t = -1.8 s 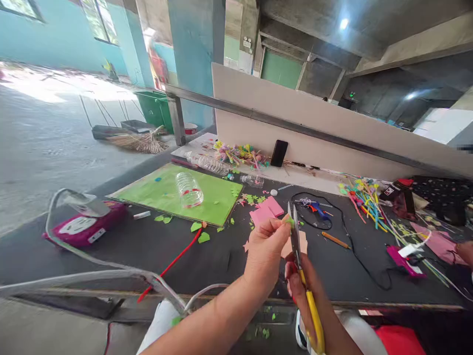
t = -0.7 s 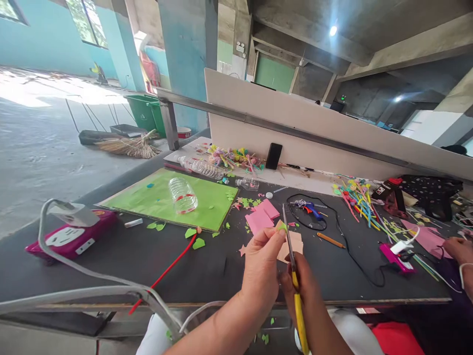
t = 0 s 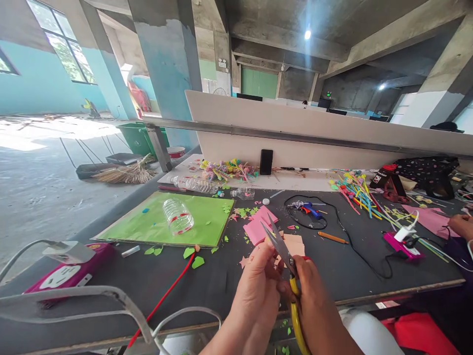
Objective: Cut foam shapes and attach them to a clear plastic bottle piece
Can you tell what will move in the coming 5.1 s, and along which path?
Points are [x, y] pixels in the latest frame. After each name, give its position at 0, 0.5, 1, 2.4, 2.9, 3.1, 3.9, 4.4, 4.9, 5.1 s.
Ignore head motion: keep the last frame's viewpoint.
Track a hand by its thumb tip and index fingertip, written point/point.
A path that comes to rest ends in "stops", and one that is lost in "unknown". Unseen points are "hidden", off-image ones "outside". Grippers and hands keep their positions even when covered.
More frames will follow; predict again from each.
scissors with yellow and red handles: [293, 280] [295, 282] [294, 281] [321, 257] [327, 256] [327, 255] [318, 255] stops
small green foam piece: [270, 242] [271, 241] [272, 239] [298, 271] [300, 261] [302, 261] [296, 264] [291, 259] stops
left hand: [276, 239]/[278, 242] [276, 242]/[274, 249] [276, 241]/[275, 247] [301, 274]/[292, 276] [295, 256]/[300, 258] [302, 263]/[304, 267] [303, 266]/[297, 270] [293, 259]/[292, 265] stops
right hand: [288, 279]/[287, 258] [287, 280]/[289, 259] [284, 280]/[285, 261] [299, 270]/[304, 251] [305, 259]/[311, 246] [305, 260]/[312, 245] [299, 265]/[305, 250] [294, 265]/[303, 252] stops

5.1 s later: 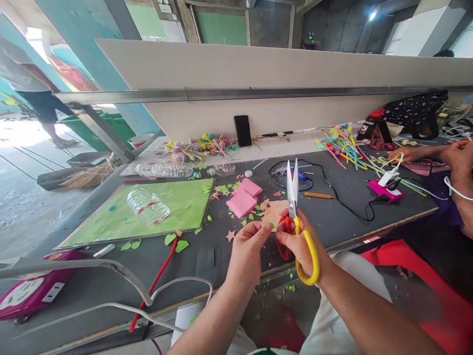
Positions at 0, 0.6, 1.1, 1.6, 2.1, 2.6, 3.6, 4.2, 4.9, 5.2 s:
scissors with yellow and red handles: [296, 219] [293, 220] [298, 266] [293, 264] [293, 264] [311, 220] [301, 215] [300, 213] [300, 215] [305, 212]
small green foam piece: [270, 226] [263, 219] [218, 228] [234, 244] [244, 249] [244, 221] [275, 227] [275, 226] [279, 229] [281, 226]
left hand: [272, 225]/[271, 229] [266, 220]/[264, 227] [218, 232]/[217, 235] [235, 246]/[232, 256] [243, 253]/[241, 260] [248, 222]/[247, 224] [277, 226]/[277, 234] [278, 226]/[279, 229] [280, 226]/[284, 229] [268, 217]/[279, 228]
right hand: [274, 231]/[282, 217] [277, 229]/[280, 216] [296, 287]/[289, 268] [294, 282]/[285, 268] [292, 280]/[283, 258] [288, 233]/[293, 216] [278, 230]/[287, 216] [279, 224]/[287, 212] [279, 226]/[288, 214] [284, 222]/[291, 210]

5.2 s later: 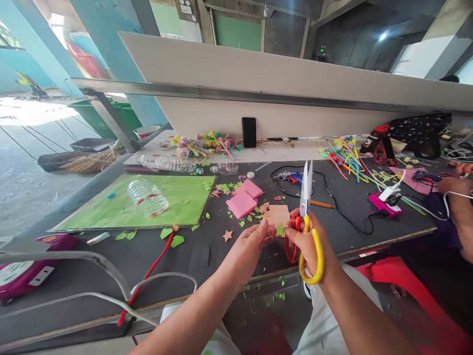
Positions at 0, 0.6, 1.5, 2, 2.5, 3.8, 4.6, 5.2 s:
scissors with yellow and red handles: [305, 219] [304, 220] [280, 248] [276, 260] [274, 262] [291, 237] [294, 235] [280, 252]
small green foam piece: [280, 231] [279, 228] [241, 213] [240, 215] [238, 220] [269, 257] [270, 255] [232, 230]
left hand: [268, 220]/[278, 233] [282, 230]/[278, 235] [241, 213]/[239, 219] [243, 216]/[239, 223] [244, 221]/[238, 228] [270, 259]/[265, 264] [271, 257]/[265, 259] [229, 233]/[227, 241]
right hand: [284, 227]/[292, 216] [282, 227]/[292, 217] [277, 256]/[267, 254] [274, 270]/[264, 264] [265, 269]/[262, 266] [265, 253]/[274, 238] [268, 250]/[277, 233] [266, 257]/[265, 255]

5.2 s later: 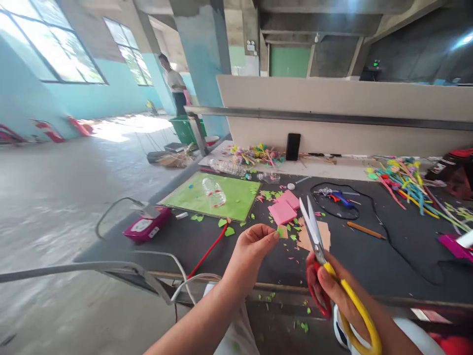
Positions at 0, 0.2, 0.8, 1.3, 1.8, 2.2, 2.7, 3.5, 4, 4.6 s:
scissors with yellow and red handles: [326, 264] [310, 275] [308, 279] [308, 279] [308, 279] [308, 278] [321, 264] [331, 260] [322, 262] [316, 276]
small green foam piece: [282, 232] [267, 217] [281, 231] [281, 231] [280, 231] [280, 230] [274, 228] [304, 265] [303, 268] [272, 237]
left hand: [280, 234]/[276, 241] [266, 221]/[264, 227] [280, 232]/[275, 240] [281, 233]/[276, 240] [279, 234]/[275, 241] [279, 233]/[275, 241] [271, 232]/[269, 239] [305, 269]/[303, 275] [301, 271]/[300, 274] [271, 237]/[269, 241]
right hand: [315, 264]/[308, 264] [307, 281]/[297, 276] [304, 282]/[296, 277] [302, 279]/[295, 285] [300, 279]/[292, 282] [299, 280]/[292, 280] [308, 267]/[303, 259] [304, 265]/[312, 252] [301, 271]/[306, 255] [307, 280]/[302, 277]

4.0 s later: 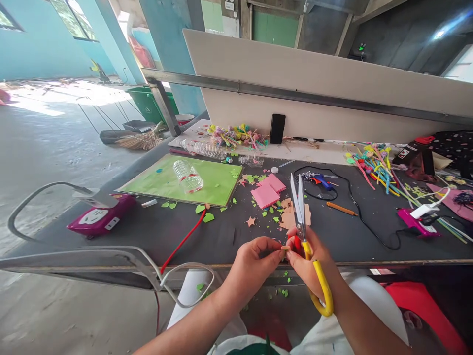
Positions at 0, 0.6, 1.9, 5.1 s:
scissors with yellow and red handles: [304, 242] [298, 254] [289, 268] hidden
small green foam piece: [285, 248] [254, 220] [253, 231] [255, 225]
left hand: [284, 251]/[283, 253] [253, 220]/[251, 225] [253, 229]/[251, 235] [256, 224]/[254, 236]
right hand: [283, 251]/[289, 236] [289, 259]/[284, 257] [279, 279]/[274, 273] unknown

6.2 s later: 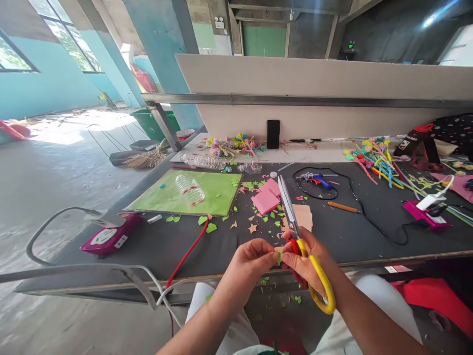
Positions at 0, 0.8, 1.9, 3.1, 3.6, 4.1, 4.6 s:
scissors with yellow and red handles: [299, 239] [295, 244] [295, 252] hidden hidden hidden [281, 279]
small green foam piece: [279, 255] [282, 260] [257, 239] [240, 245] [240, 248] [238, 250] [236, 249]
left hand: [281, 252]/[274, 259] [283, 258]/[276, 264] [257, 240]/[252, 247] [244, 249]/[235, 254] [242, 248]/[236, 252] [239, 250]/[233, 254] [235, 253]/[232, 255]
right hand: [278, 254]/[285, 240] [284, 260]/[282, 242] [288, 258]/[280, 257] unknown

